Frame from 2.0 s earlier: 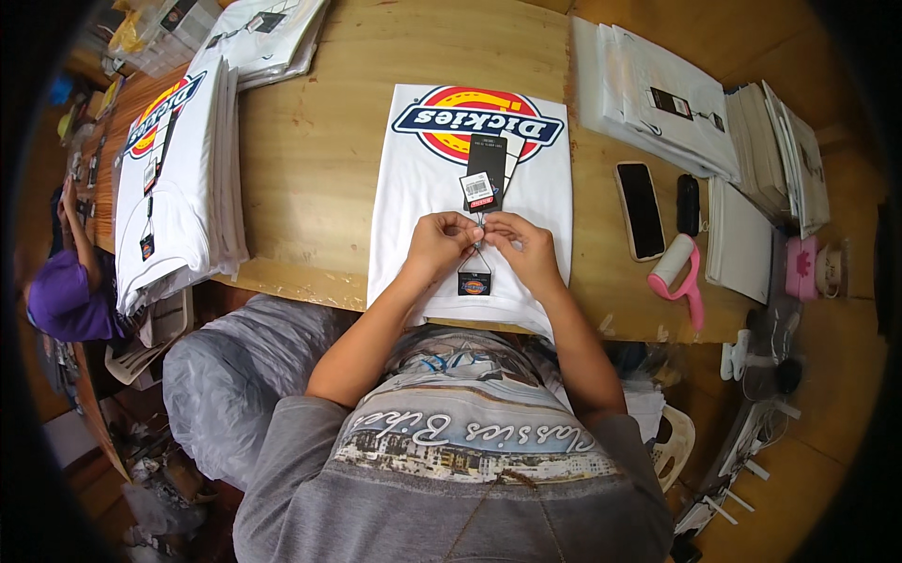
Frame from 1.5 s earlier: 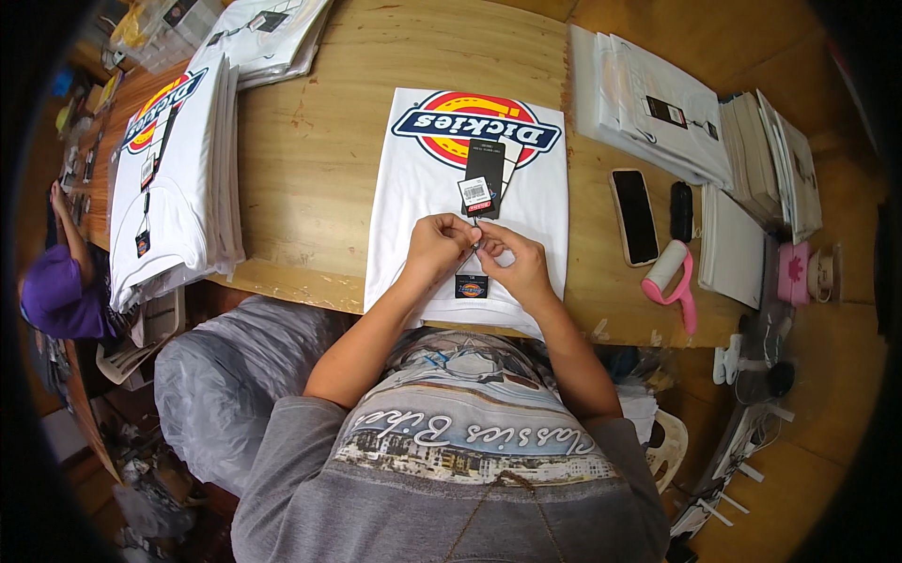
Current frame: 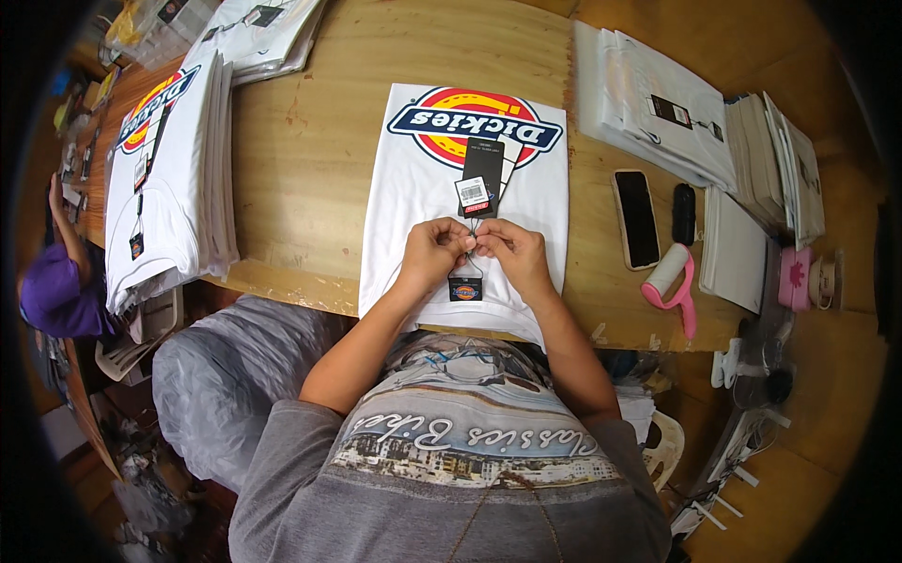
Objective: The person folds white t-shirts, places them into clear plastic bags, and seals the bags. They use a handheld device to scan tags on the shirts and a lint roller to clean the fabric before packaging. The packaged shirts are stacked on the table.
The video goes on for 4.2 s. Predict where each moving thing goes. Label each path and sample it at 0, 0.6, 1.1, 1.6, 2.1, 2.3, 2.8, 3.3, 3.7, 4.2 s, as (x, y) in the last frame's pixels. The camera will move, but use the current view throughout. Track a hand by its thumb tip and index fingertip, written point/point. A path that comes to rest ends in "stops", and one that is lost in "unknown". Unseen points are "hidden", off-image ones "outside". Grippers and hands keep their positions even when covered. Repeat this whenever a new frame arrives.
black handheld device: (684, 214) (684, 214) (682, 202) (653, 174) (501, 237) (507, 237) (502, 236) (493, 241) (533, 208) (682, 207)
left hand: (473, 238)/(470, 240) (474, 242)/(472, 243) (477, 244)/(473, 242) (476, 249)/(473, 246) (479, 247)/(477, 246) (480, 245)/(478, 247) (479, 245)/(476, 248) (473, 250)/(469, 253) (473, 243)/(469, 244) (464, 235)/(448, 228)
right hand: (482, 237)/(480, 232) (485, 239)/(482, 235) (684, 207)/(699, 207) (654, 197)/(659, 176) (511, 256)/(509, 224) (512, 258)/(509, 221) (511, 254)/(498, 216) (509, 255)/(490, 227) (535, 225)/(534, 186) (718, 244)/(720, 248)

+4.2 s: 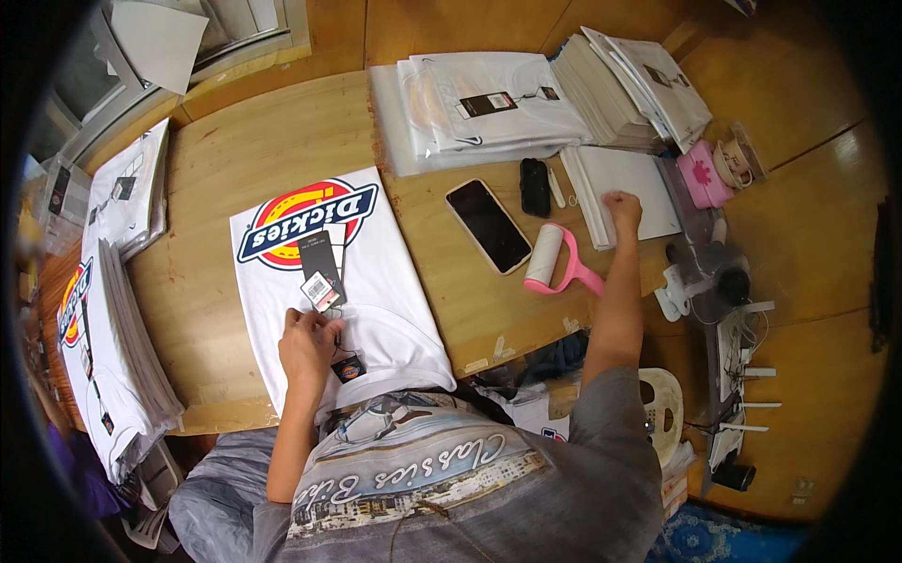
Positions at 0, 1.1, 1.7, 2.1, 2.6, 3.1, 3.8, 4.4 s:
bunch of hang tags on a cord: (321, 269) (323, 254) (298, 274) (303, 231) (312, 255) stops
translucent white paper sheet: (627, 194) (627, 195) (490, 151) (310, 175) (306, 202) (303, 203) (303, 204) (297, 200)
black smartphone in a light case: (489, 225) (489, 225) (489, 225) (489, 225) (489, 225) (489, 225) (487, 219) (307, 262)
left hand: (335, 321)/(320, 321) (315, 275)/(309, 270) (318, 310)/(325, 291) (306, 256)/(299, 238) (287, 271)/(270, 236) (290, 278)/(271, 250) (296, 283)/(272, 255) (269, 270)/(268, 254)
right hand: (602, 197)/(607, 198) (593, 203)/(597, 204) (420, 182)/(423, 170) (349, 278)/(337, 270) (374, 274)/(358, 273) (385, 268)/(369, 264) (481, 238)/(498, 196) (344, 269)/(314, 235)

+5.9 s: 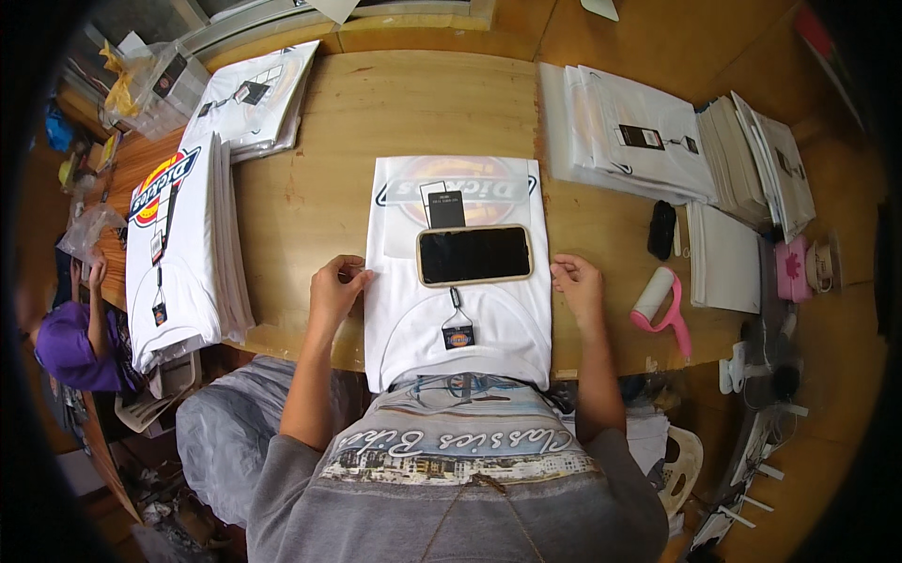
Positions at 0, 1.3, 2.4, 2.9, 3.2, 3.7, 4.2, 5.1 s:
black smartphone in a light case: (474, 255) (474, 255) (474, 255) (474, 255) (474, 255) (474, 255) (474, 255) (544, 237)
clear plastic bag: hidden (572, 128) (531, 182) (403, 115) (406, 179) (447, 76) (455, 95) (449, 122)
left hand: (369, 272)/(359, 266) (321, 336)/(296, 308) (466, 137)/(478, 136) (245, 30)/outside (244, 1)/outside (367, 124)/(367, 125) (372, 158)/(372, 153) (375, 210)/(371, 208)
right hand: (550, 266)/(555, 256) (575, 171)/(579, 161) (532, 143)/(532, 97) outside (586, 7)/(558, 3) (534, 125)/(527, 128) (533, 156)/(538, 151) (549, 268)/(563, 219)

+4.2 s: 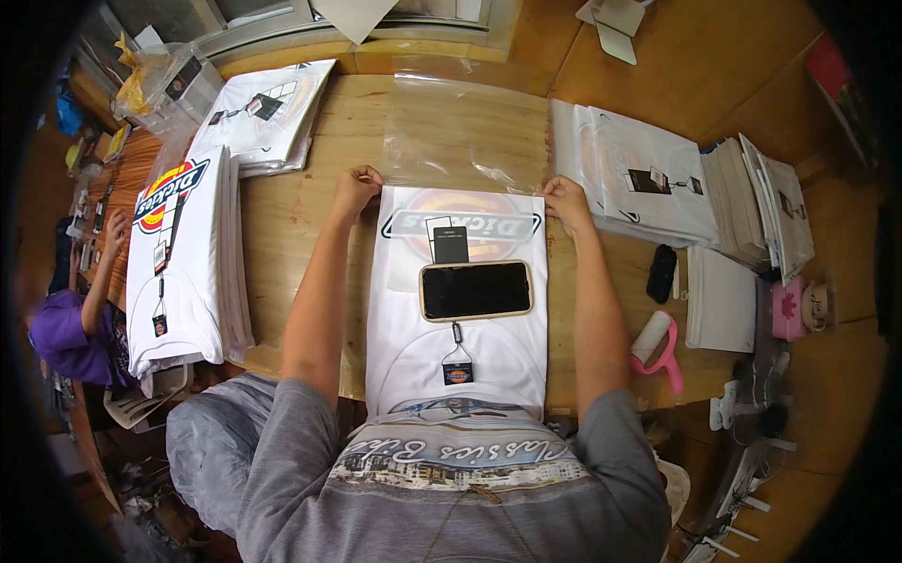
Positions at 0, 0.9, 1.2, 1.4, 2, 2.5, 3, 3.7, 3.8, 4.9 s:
white Dickies t-shirt: (458, 298) (458, 298) (458, 298) (458, 298) (458, 307) (412, 293) (434, 296) (451, 202) (448, 209) (446, 231)
bunch of hang tags on a cord: (450, 245) (450, 245) (450, 245) (450, 245) (450, 245) (363, 293) (398, 320) hidden hidden hidden
translucent white paper sheet: (462, 236) (462, 236) (462, 236) (462, 236) (462, 236) (356, 290) (392, 234) (447, 158) (445, 159) (448, 176)
black smartphone in a light case: (476, 290) (546, 280) (615, 292) stops
clear plastic bag: (467, 129) (459, 158) (458, 162) (462, 163) (457, 317) (423, 303) (439, 303) (446, 226) (444, 232) (440, 233)
left hand: (379, 187)/(380, 182) (380, 241)/(376, 239) (375, 238)/(373, 241) (376, 233)/(375, 238) (369, 420)/(369, 423) (490, 398)/(500, 392) (484, 217)/(475, 190) (347, 256)/(363, 247) (361, 294)/(371, 278) (376, 315)/(361, 298)
right hand: (540, 195)/(545, 190) (548, 309)/(565, 262) (579, 270)/(584, 246) (539, 234)/(543, 224) (543, 426)/(543, 426) (574, 337)/(576, 321) (521, 337)/(531, 302) (583, 264)/(571, 261) (571, 294)/(559, 291) (394, 354)/(402, 349)

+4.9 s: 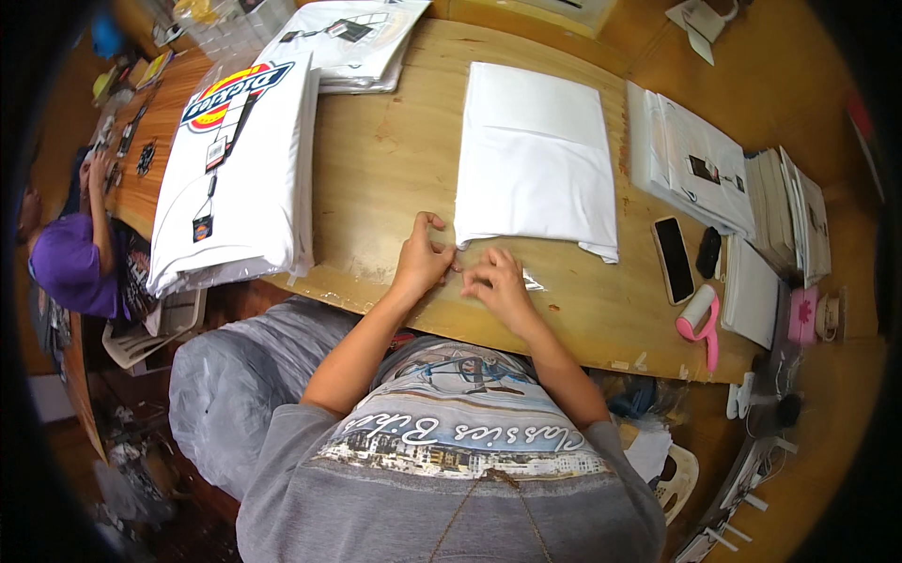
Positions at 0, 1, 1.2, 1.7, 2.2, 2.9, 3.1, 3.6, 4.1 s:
left hand: (453, 248)/(440, 228) (433, 267)/(426, 247) (416, 273)/(433, 253) (434, 280)/(438, 267) (442, 271)/(442, 256) (450, 276)/(448, 268) (444, 237)/(440, 244) (444, 220)/(434, 216) (475, 260)/(474, 226)
right hand: (469, 290)/(479, 284) (648, 420)/(651, 418) (664, 422)/(663, 418) (605, 300)/(601, 291) (620, 256)/(614, 258) (626, 254)/(617, 258) (625, 252)/(617, 257) (611, 243)/(614, 244) (560, 265)/(570, 243)

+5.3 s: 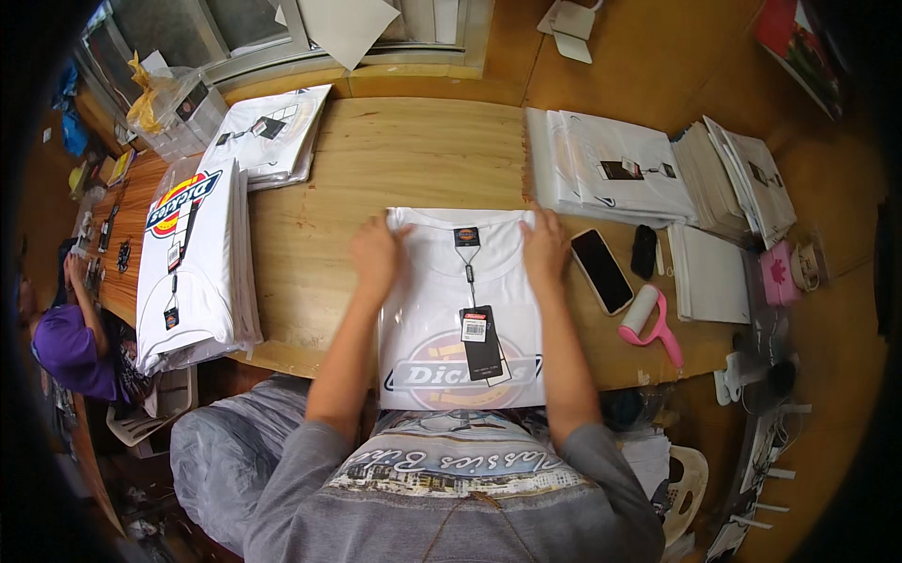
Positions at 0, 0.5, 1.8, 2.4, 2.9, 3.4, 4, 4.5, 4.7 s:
white Dickies t-shirt: (461, 310) (458, 306) (693, 124) (614, 157) (622, 160) stops
bunch of hang tags on a cord: (481, 342) (477, 348) (737, 162) (644, 171) stops
translucent white paper sheet: (462, 363) (452, 364) (768, 143) hidden hidden hidden hidden hidden hidden
clear plastic bag: (461, 310) (458, 306) (693, 124) (614, 157) (622, 160) stops
white Dickies t-shirt: (183, 260) (183, 260) (183, 260) (183, 260) (196, 269) (188, 281) (201, 256) (439, 294) (437, 291)
left hand: (414, 227)/(387, 212) (467, 251)/(457, 225) (628, 69)/(612, 72) (249, 280)/(237, 250) (158, 343)/(150, 349) (157, 344)/(152, 349) (170, 345)/(157, 335) (378, 391)/(363, 366) (344, 331)/(332, 314)
right hand: (518, 224)/(531, 201) (466, 243)/(479, 219) (686, 235)/(684, 217) (644, 191)/(665, 184) (246, 163)/(248, 153) (222, 206)/(224, 209) (279, 304)/(275, 273) (514, 354)/(519, 326) (522, 311)/(528, 302)

